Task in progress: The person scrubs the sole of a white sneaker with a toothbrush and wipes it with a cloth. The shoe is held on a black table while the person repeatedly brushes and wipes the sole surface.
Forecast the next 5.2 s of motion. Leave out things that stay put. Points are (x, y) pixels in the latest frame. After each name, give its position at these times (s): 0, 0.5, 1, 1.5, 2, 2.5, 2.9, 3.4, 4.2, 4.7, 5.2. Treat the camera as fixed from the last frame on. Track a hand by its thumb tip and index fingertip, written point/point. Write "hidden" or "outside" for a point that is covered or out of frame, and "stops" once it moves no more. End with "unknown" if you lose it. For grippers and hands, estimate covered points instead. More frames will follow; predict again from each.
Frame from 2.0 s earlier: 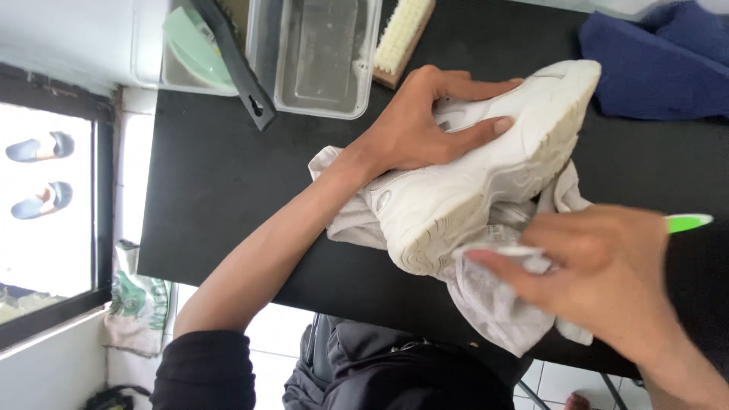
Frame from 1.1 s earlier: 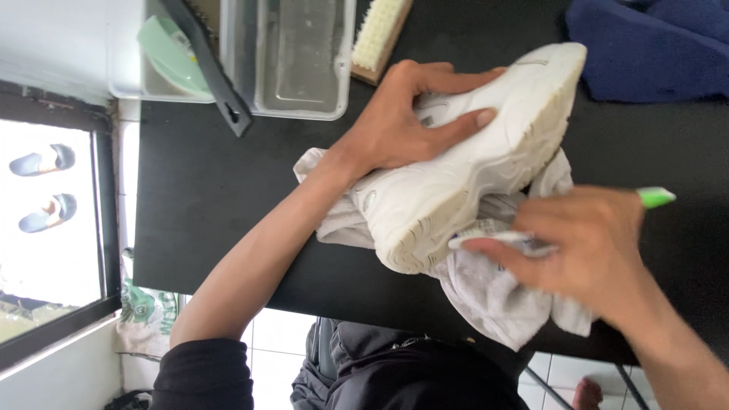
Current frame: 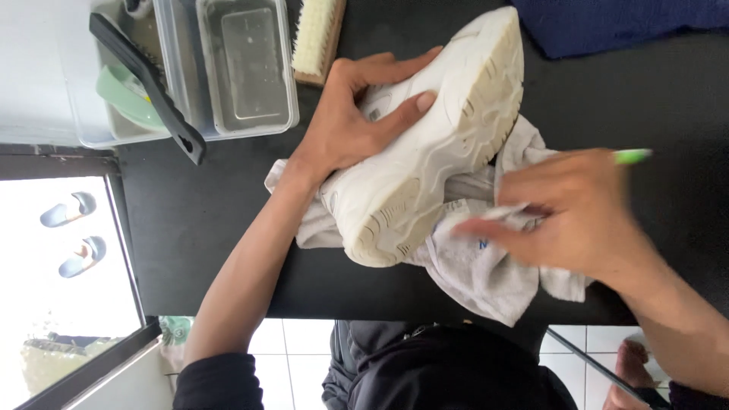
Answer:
green and white toothbrush: (547, 196) (511, 206) (501, 202) (514, 178) (513, 185) (500, 203) (481, 209) (465, 213) (471, 209) (469, 211) (515, 235)
right hand: (449, 217)/(519, 227) (426, 250)/(481, 234) (421, 248)/(489, 235) (408, 254)/(484, 227) (418, 256)/(469, 220) (423, 261)/(480, 237) (384, 263)/(458, 243) (375, 262)/(459, 250) (369, 270)/(443, 248) (373, 265)/(452, 250) (424, 301)/(466, 258)

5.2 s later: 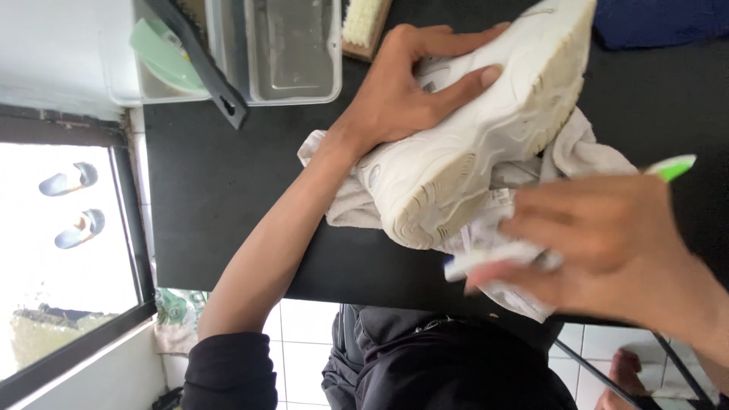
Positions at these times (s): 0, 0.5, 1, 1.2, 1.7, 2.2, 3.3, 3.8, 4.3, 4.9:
white sneaker: (476, 123) (476, 120) (471, 123) (472, 116) (479, 108) (477, 114) (474, 115) stops
green and white toothbrush: (564, 222) (606, 282) (515, 273) (608, 267) (564, 166) (570, 154) (567, 154) (549, 162) (567, 151) (585, 155)
off-white cloth with blue lettering: (501, 216) (515, 213) (524, 210) (554, 183) (517, 237) stops
left hand: (496, 70)/(508, 23) (500, 65)/(509, 19) (491, 67)/(501, 19) (486, 57)/(501, 12) (496, 51)/(510, 8) (497, 62)/(510, 16) (495, 66)/(505, 18) stops
right hand: (460, 285)/(505, 244) (518, 228)/(522, 215) (471, 258)/(453, 249) (565, 254)/(528, 244) (478, 215)/(510, 199) (481, 213)/(527, 204) (463, 212)/(530, 202) (463, 211)/(521, 196) (466, 214)/(529, 199) (479, 212)/(542, 207)

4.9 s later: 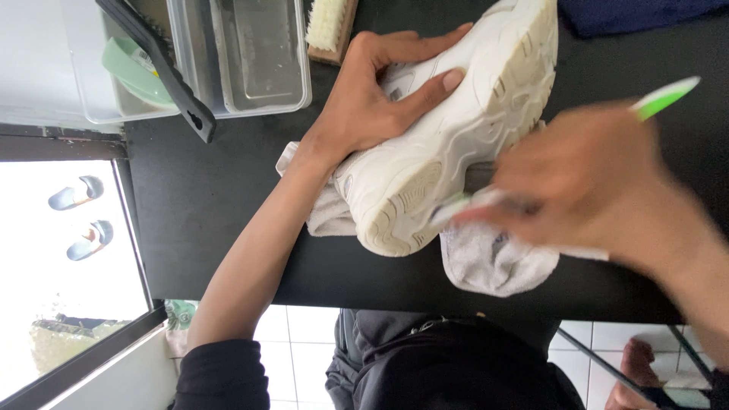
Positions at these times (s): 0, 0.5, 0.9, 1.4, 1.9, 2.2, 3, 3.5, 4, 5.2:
white sneaker: (447, 128) (451, 130) (449, 132) (452, 132) (445, 131) (451, 127) (453, 123) (452, 124) (454, 128) (469, 117)
green and white toothbrush: (558, 162) (540, 179) (555, 156) (554, 156) (562, 148) (555, 158) (639, 223) (554, 274) (629, 251) (648, 242)
off-white cloth with blue lettering: (490, 245) (490, 245) (490, 245) (490, 245) (490, 245) (490, 245) (530, 200) (512, 225) (535, 199) (565, 216)
left hand: (459, 78)/(471, 30) (463, 78)/(473, 32) (462, 82)/(473, 36) (463, 80)/(473, 32) (458, 78)/(469, 30) (464, 78)/(472, 31) (469, 68)/(479, 21) (473, 71)/(487, 22) (464, 73)/(480, 30) (484, 62)/(492, 11)
right hand: (455, 222)/(522, 213) (438, 233)/(512, 222) (458, 219)/(529, 205) (459, 223)/(533, 202) (460, 211)/(540, 194) (453, 221)/(526, 205) (572, 208)/(571, 184) (516, 234)/(503, 233) (595, 226)/(559, 203) (648, 244)/(601, 227)

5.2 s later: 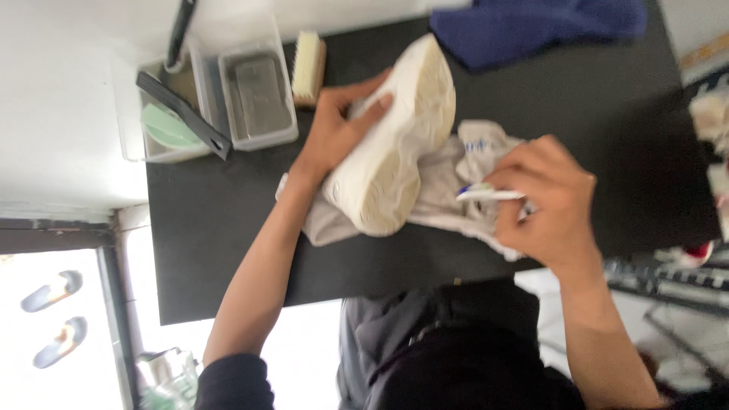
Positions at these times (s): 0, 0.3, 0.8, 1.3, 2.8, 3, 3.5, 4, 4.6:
white sneaker: (393, 139) (386, 148) (385, 140) (379, 147) (382, 148) (384, 149) stops
green and white toothbrush: (522, 194) (504, 178) (468, 118) (464, 111) (465, 116) (468, 114) (469, 115) (464, 118) (462, 115)
left hand: (391, 100)/(392, 75) (392, 97)/(388, 71) (394, 94)/(390, 68) (390, 107)/(395, 79) (396, 106)/(399, 77) (396, 107)/(400, 78) (395, 109)/(400, 81) stops
right hand: (523, 196)/(492, 191) (486, 186)/(466, 177) (451, 142)/(435, 108) (443, 120)/(441, 113) (451, 115)/(448, 110) (450, 113)/(448, 108) (451, 113)/(447, 106) (449, 118)/(446, 111) (450, 112)/(445, 106)

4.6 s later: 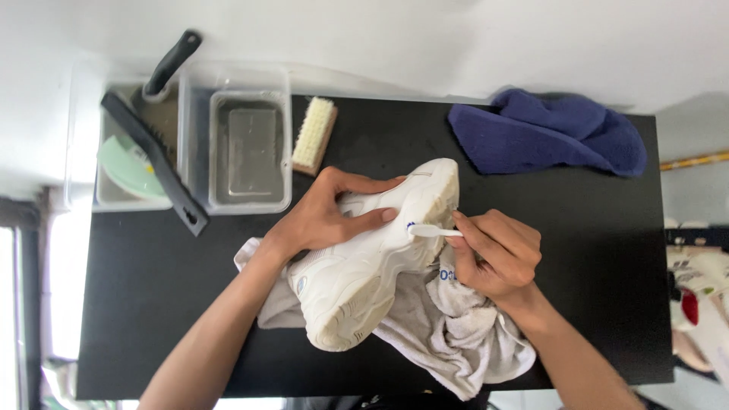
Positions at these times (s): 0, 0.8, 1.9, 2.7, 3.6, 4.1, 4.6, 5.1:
green and white toothbrush: (467, 233) (489, 231) (499, 207) (497, 207) (494, 238) (487, 240) (484, 240) (490, 235)
right hand: (455, 227)/(450, 216) (469, 221)/(460, 214) (484, 196)/(477, 189) (480, 195)/(476, 188) (464, 233)/(461, 223) (454, 245)/(460, 225) (447, 240)/(447, 226) (450, 247)/(447, 233)

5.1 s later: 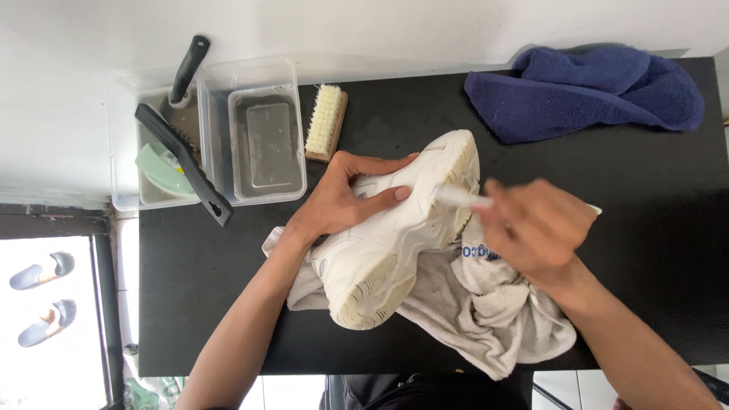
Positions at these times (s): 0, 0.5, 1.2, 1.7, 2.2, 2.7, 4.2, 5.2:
green and white toothbrush: (515, 205) (504, 213) (520, 194) (522, 190) (507, 195) (507, 192) (490, 214) (519, 178)
left hand: (411, 192)/(417, 156) (411, 191)/(417, 154) (411, 189)/(419, 158) (460, 310)/(494, 228) outside outside/(442, 404) (400, 212)/(410, 145) (392, 217)/(402, 152)
right hand: (472, 221)/(468, 207) (464, 220)/(468, 211) (475, 217)/(485, 194) (480, 200)/(490, 182) (481, 197)/(485, 185) (485, 200)/(483, 181) (447, 238)/(451, 208) (490, 166)/(517, 202)

